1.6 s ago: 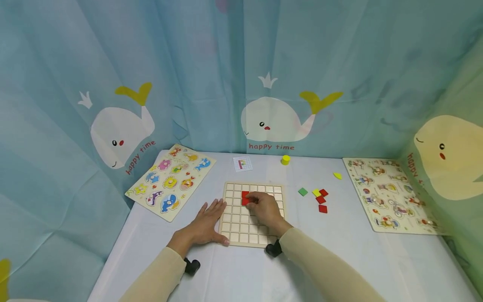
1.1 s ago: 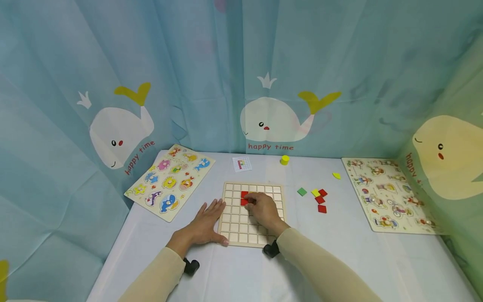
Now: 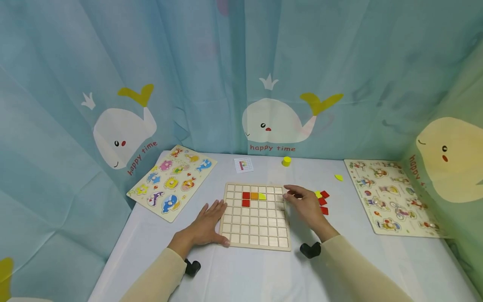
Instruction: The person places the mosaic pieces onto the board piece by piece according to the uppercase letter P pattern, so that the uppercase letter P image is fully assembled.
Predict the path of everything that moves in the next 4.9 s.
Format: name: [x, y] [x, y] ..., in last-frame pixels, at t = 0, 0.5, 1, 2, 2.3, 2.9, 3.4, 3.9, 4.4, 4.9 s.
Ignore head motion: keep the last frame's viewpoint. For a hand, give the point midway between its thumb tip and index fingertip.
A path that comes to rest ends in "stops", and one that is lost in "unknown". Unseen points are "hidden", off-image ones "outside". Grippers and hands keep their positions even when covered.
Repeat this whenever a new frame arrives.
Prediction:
red square tile: [324, 210] [324, 210] [324, 212] [329, 206] [329, 204] [322, 200] [309, 197] [292, 195] [273, 198] [256, 204]
right hand: [294, 191] [335, 207] [335, 214] [342, 206] [342, 204] [335, 201] [321, 197] [303, 196] [284, 199] [267, 204]

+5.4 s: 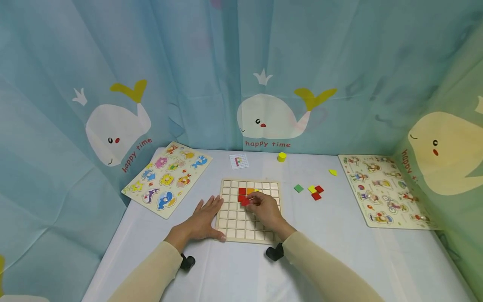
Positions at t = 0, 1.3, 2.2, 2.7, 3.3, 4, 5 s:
red square tile: [319, 190] [319, 190] [319, 190] [319, 190] [321, 191] [322, 193] [327, 198]
right hand: [256, 204] [253, 208] [252, 207] [266, 197] [328, 183] [332, 191] [339, 201]

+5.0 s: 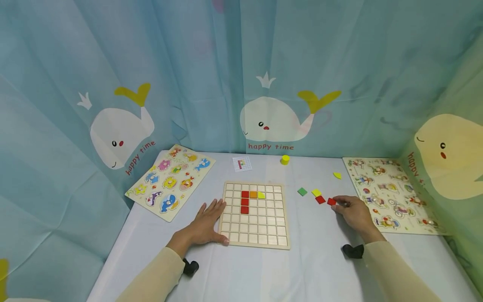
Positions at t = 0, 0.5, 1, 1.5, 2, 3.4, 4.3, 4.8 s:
red square tile: [331, 201] [332, 201] [334, 199] [326, 198] [313, 197] [255, 206] [245, 217] [244, 218]
right hand: [344, 204] [344, 203] [346, 201] [337, 199] [325, 198] [267, 208] [255, 218] [255, 219]

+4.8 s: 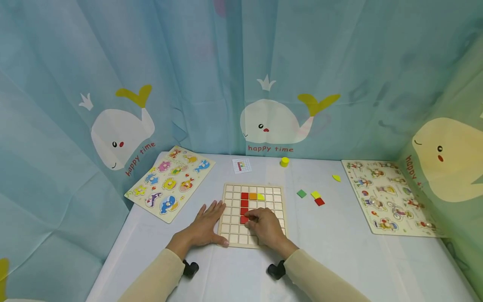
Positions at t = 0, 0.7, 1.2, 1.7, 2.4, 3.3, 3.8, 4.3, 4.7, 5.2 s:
red square tile: [319, 201] [319, 201] [319, 201] [319, 201] [319, 201] [315, 204] [314, 206] [317, 202] [314, 200] [310, 198]
right hand: [255, 221] [254, 220] [259, 213] [286, 197] [328, 196] [328, 205] [327, 207] [329, 203] [327, 201] [321, 198]

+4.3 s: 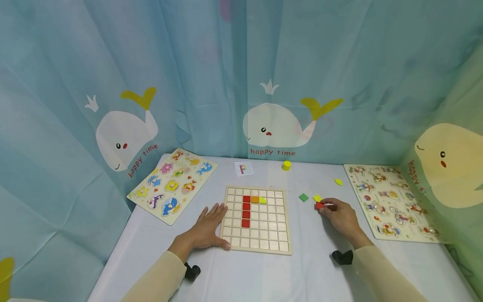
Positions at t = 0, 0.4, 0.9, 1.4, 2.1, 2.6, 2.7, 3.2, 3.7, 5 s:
red square tile: [319, 206] [317, 204] [312, 202] [302, 199] [280, 203] [272, 206] [271, 206] [255, 219] [247, 231] [245, 232]
right hand: [331, 207] [329, 205] [323, 202] [313, 199] [292, 204] [284, 206] [282, 207] [266, 221] [257, 232] [256, 233]

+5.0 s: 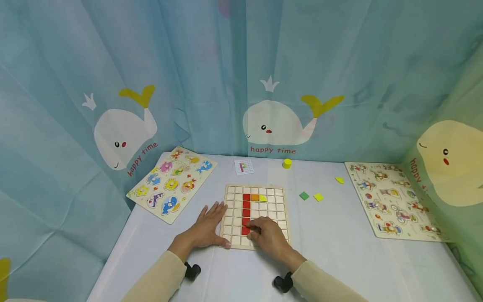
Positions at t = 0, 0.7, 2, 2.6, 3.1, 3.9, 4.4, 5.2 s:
green square tile: [304, 195] [304, 195] [304, 195] [304, 197] [303, 198] [299, 188] [273, 200] [256, 212]
right hand: [256, 232] [264, 220] [327, 193] [315, 197] [315, 199] [311, 189] [285, 201] [267, 213]

